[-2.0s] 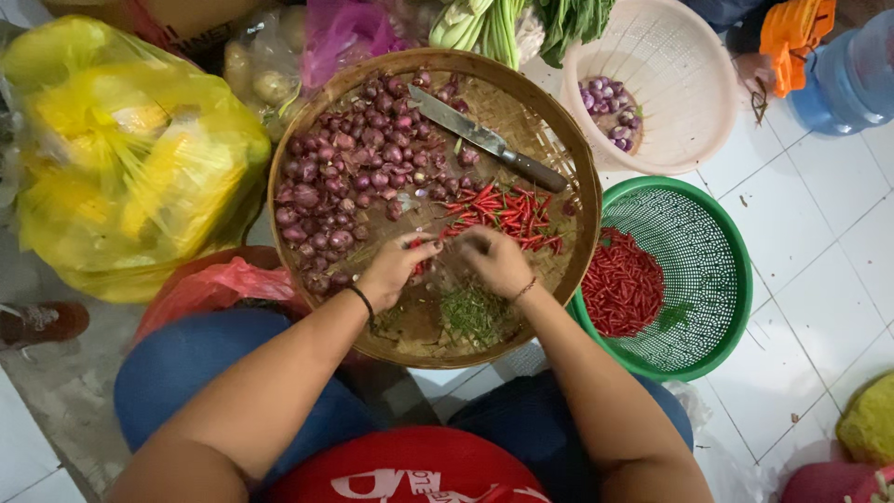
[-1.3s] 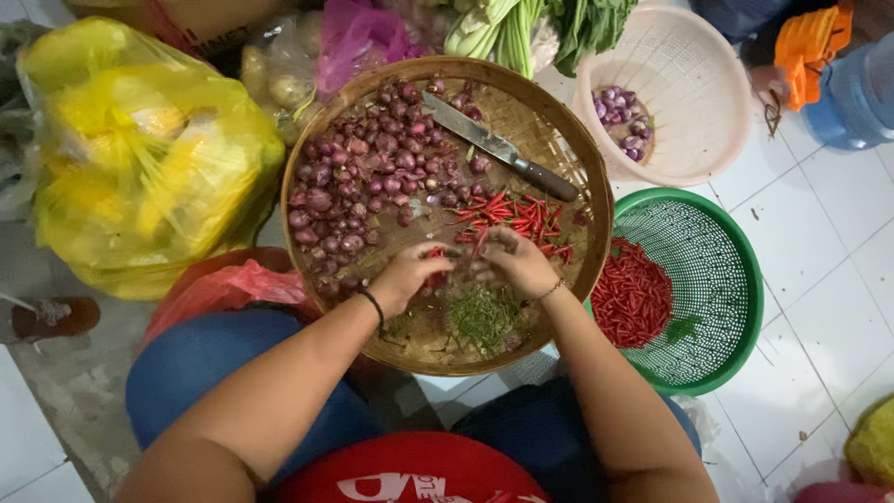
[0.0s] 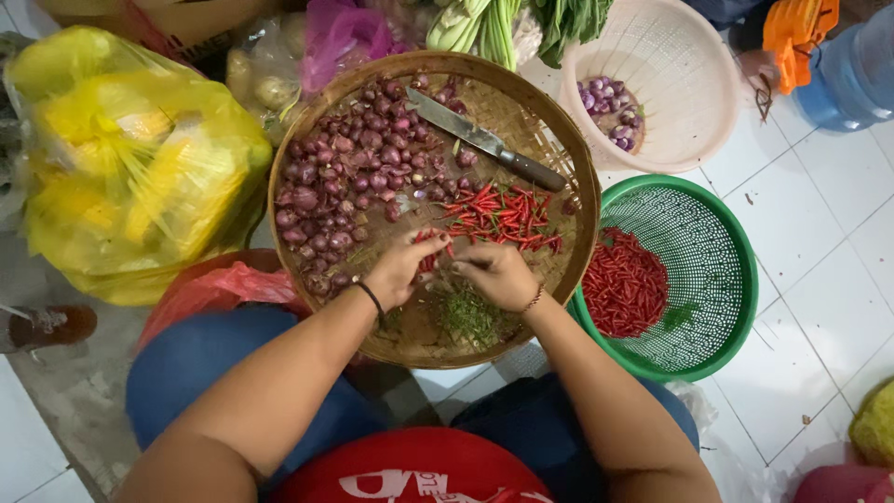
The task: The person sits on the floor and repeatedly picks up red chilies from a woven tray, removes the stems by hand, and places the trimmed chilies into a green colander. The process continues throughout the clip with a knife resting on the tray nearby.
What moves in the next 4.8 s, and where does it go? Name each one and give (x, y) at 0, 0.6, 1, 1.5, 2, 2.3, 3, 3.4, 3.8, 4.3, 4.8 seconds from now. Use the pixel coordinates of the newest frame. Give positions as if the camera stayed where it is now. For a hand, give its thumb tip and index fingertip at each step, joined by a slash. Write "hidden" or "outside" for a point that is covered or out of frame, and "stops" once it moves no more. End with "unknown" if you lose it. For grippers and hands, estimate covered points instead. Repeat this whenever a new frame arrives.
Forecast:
handful of red chilies: (430, 253) (421, 242) (425, 260) (549, 288) hidden hidden hidden hidden hidden hidden hidden
left hand: (441, 239)/(442, 240) (428, 221)/(428, 226) (432, 235)/(440, 241) (568, 260)/(568, 271) (638, 278)/(637, 290) (507, 241)/(509, 248) (367, 181)/(437, 202) (367, 181)/(450, 206) (428, 213)/(446, 209) (446, 236)/(453, 229) (443, 233)/(446, 225)
right hand: (457, 269)/(453, 261) (499, 281)/(473, 267) (684, 305)/(560, 292) (731, 315)/(625, 284) (678, 314)/(644, 306) (622, 306)/(613, 302) (497, 228)/(495, 210) (499, 230)/(499, 213) (490, 220)/(486, 210) (459, 235)/(459, 234) (456, 255)/(452, 249)

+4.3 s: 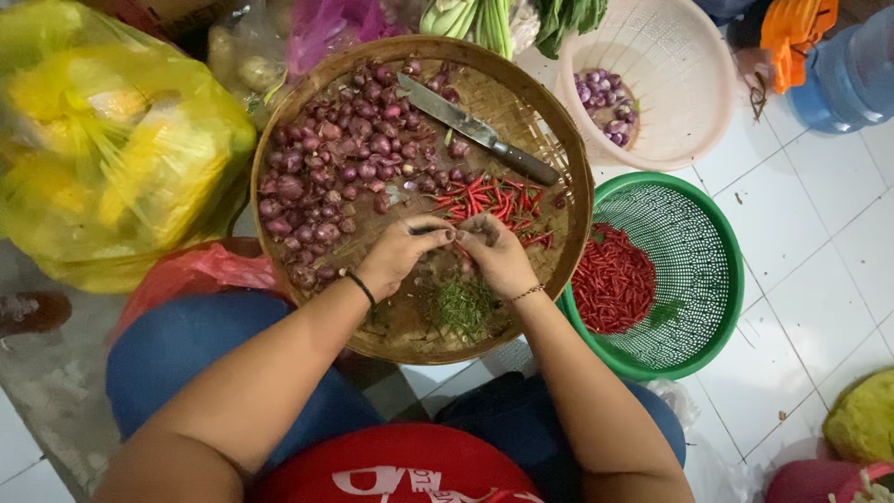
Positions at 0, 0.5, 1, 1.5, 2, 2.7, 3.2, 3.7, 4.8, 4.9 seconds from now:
left hand: (448, 235)/(455, 228) (445, 232)/(448, 224) (419, 229)/(428, 224) (443, 241)/(448, 234) (437, 248)/(435, 237) (428, 242)/(427, 228) (421, 233)/(431, 245) (417, 231)/(418, 223) (405, 227)/(415, 235) (406, 228)/(413, 236)
right hand: (461, 234)/(462, 233) (458, 254)/(454, 249) (505, 243)/(506, 227) (492, 237)/(499, 237) (446, 258)/(436, 265) (446, 231)/(441, 221) (452, 243)/(447, 237) (446, 243)/(442, 231) (448, 232)/(459, 227) (452, 233)/(461, 229)

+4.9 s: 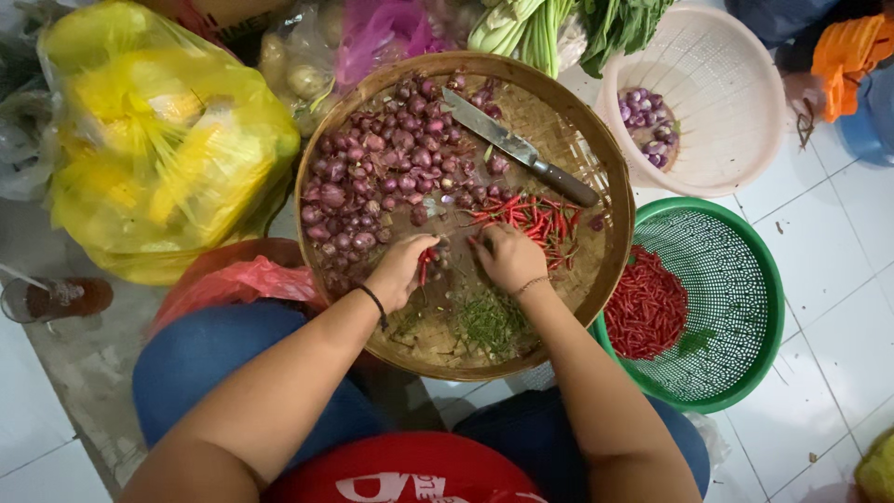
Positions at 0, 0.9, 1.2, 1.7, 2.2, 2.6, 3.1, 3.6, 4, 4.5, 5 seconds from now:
handful of red chilies: (425, 261) (627, 274) hidden hidden hidden hidden hidden hidden hidden hidden hidden
left hand: (431, 236)/(437, 245) (633, 222)/(639, 238) (615, 237)/(615, 240) (379, 188)/(423, 202) (443, 243)/(445, 230) (459, 275)/(459, 269) (447, 260)/(453, 252) (457, 258)/(456, 244) (476, 276)/(481, 273) (454, 258)/(459, 254) (457, 259)/(459, 261)
right hand: (476, 244)/(486, 240) (814, 328)/(824, 311) (733, 313)/(735, 295) (520, 253)/(524, 238) (492, 251)/(486, 242) (471, 278)/(473, 276) (494, 270)/(503, 265) (476, 245)/(478, 232) (495, 268)/(493, 265) (487, 277)/(493, 267) (492, 266)/(491, 259)

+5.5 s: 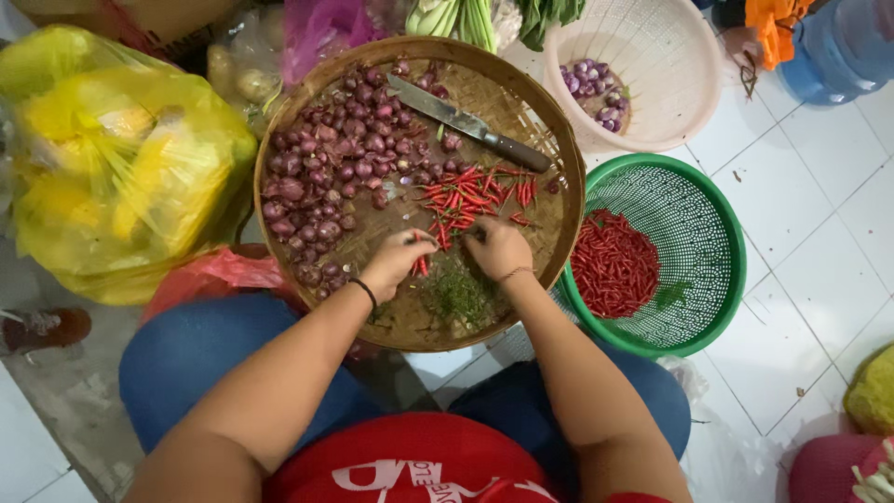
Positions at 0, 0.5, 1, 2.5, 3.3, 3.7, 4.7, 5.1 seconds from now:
left hand: (434, 244)/(436, 246) (446, 255)/(447, 253) (445, 258)/(451, 254) (424, 240)/(433, 245) (517, 182)/(534, 189) (369, 181)/(423, 202) (433, 227)/(436, 220) (433, 224)/(435, 217)
right hand: (464, 237)/(473, 229) (460, 242)/(458, 243) (483, 249)/(488, 235) (496, 310)/(505, 298) (486, 251)/(486, 244) (477, 230)/(492, 220) (457, 243)/(458, 230) (453, 229)/(455, 238)

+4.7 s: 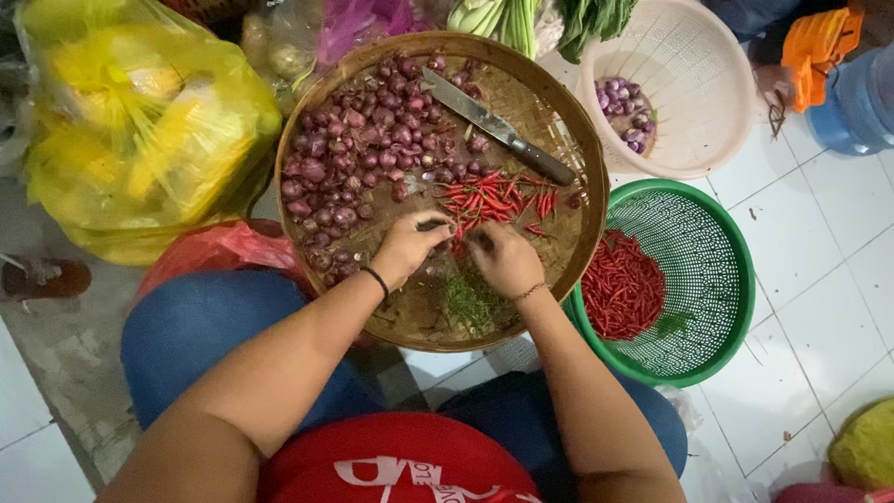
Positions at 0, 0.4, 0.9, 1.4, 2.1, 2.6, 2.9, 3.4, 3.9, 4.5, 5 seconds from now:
left hand: (450, 229)/(454, 222) (454, 226)/(456, 220) (440, 230)/(444, 220) (460, 254)/(460, 244) (433, 238)/(438, 234) (462, 254)/(463, 249) (459, 245)/(466, 240) (452, 237)/(456, 235) (457, 239)/(459, 238) (443, 219)/(449, 215) (450, 240)/(452, 241)
right hand: (473, 248)/(476, 235) (470, 233)/(471, 242) (458, 240)/(463, 231) (473, 239)/(471, 238) (463, 239)/(471, 229) (481, 235)/(476, 236) (502, 246)/(498, 241) (500, 240)/(501, 224) (474, 243)/(469, 235) (466, 250)/(462, 244) (474, 283)/(476, 268)

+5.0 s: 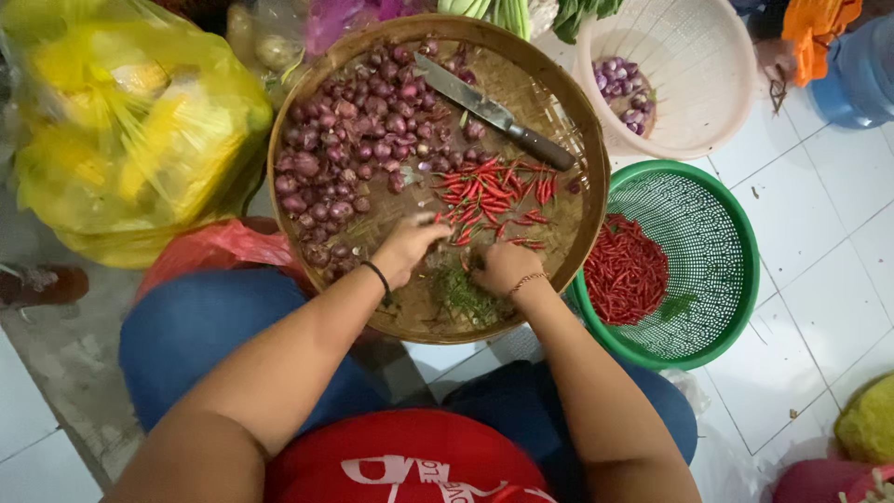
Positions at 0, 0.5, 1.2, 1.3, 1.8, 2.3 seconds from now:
left hand: (450, 229)/(451, 230) (435, 203)/(453, 224) (456, 229)/(453, 233) (458, 230)/(454, 232) (439, 224)/(447, 225) (454, 233)/(454, 226)
right hand: (475, 272)/(477, 257) (468, 265)/(478, 262) (468, 250)/(470, 238) (468, 254)/(465, 240) (476, 245)/(478, 233) (463, 242)/(466, 235)

